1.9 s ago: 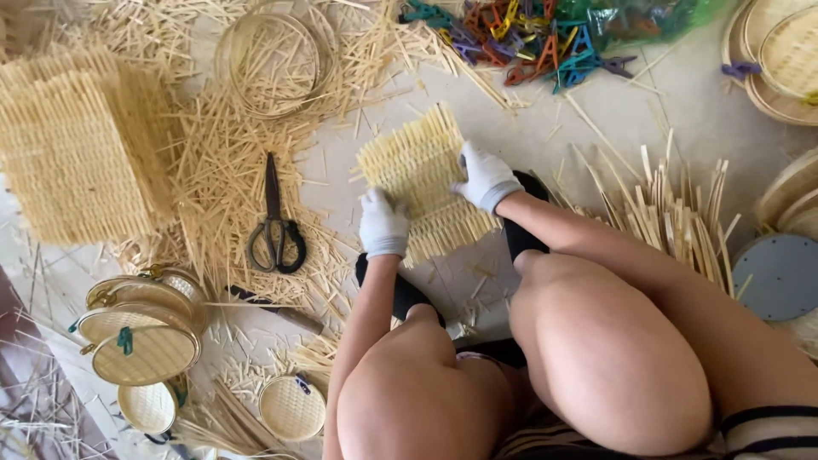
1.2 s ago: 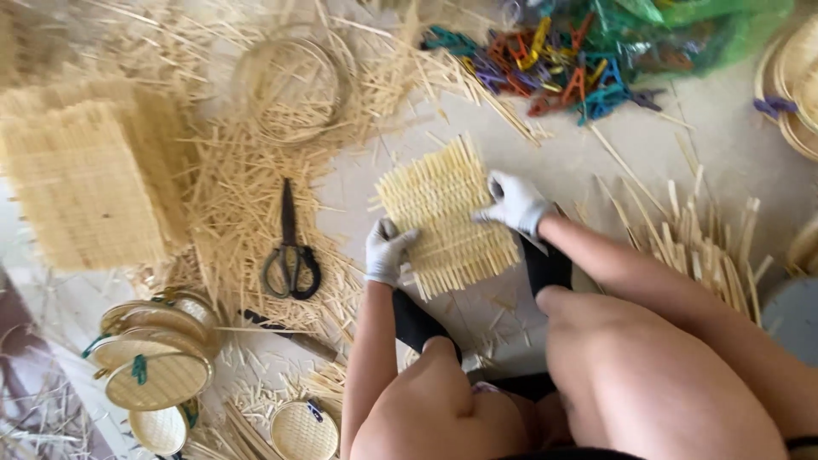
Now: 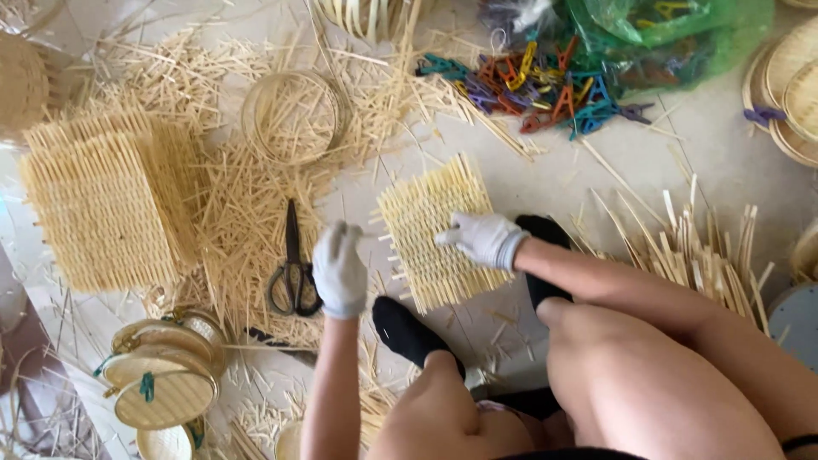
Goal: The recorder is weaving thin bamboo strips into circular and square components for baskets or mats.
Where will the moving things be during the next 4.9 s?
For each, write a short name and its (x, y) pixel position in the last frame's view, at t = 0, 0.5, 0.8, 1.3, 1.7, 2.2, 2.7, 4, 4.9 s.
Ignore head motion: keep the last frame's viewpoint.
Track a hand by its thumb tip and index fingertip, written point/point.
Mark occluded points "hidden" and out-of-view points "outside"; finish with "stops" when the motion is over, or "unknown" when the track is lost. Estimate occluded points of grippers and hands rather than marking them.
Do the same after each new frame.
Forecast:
square woven bamboo mat: (442, 233) (447, 238) (447, 238) (447, 238) (444, 228) (444, 228) (445, 231) (449, 248) (450, 244)
thin bamboo hoop: (355, 217) (422, 246) (432, 253) (443, 249) (446, 235) (447, 230) (446, 231) (453, 252) (454, 247)
left hand: (350, 233)/(355, 225) (401, 315)/(401, 304) (388, 289)/(365, 258) (395, 267)/(382, 249) (396, 240)/(390, 225) (400, 240)/(394, 231) (402, 242)/(392, 230) (407, 256)/(400, 241) (411, 259)/(403, 245)
right hand: (461, 246)/(448, 239) (466, 224)/(456, 223) (480, 225)/(469, 228) (474, 224)/(474, 215) (482, 206)/(483, 195) (479, 204)/(481, 196) (479, 205)/(476, 192) (489, 222)/(488, 212) (469, 206)/(473, 202)

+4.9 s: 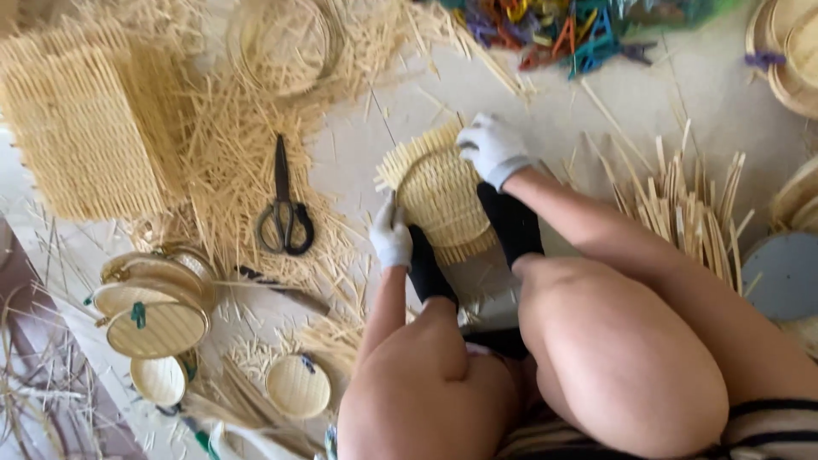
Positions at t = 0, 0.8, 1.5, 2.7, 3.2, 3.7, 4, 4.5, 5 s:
square woven bamboo mat: (442, 194) (453, 210) (453, 209) (451, 213) (450, 209) (453, 211) (457, 207) (452, 193) (465, 218)
thin bamboo hoop: (446, 198) (454, 207) (453, 204) (451, 207) (449, 205) (453, 210) (457, 206) (456, 192) (466, 221)
left hand: (401, 210)/(393, 196) (418, 178)/(424, 161) (415, 174)/(427, 153) (402, 190)/(401, 178) (400, 191)/(403, 185) (480, 264)/(477, 262) (472, 250)/(482, 257) (424, 216)/(427, 231) (428, 184)/(425, 184)
right hand: (463, 155)/(467, 152) (455, 157)/(448, 155) (438, 154)/(439, 146) (411, 159)/(410, 152) (406, 163)/(416, 165) (389, 210)/(402, 203) (391, 208)/(414, 204) (433, 136)/(451, 152) (479, 175)/(484, 163)

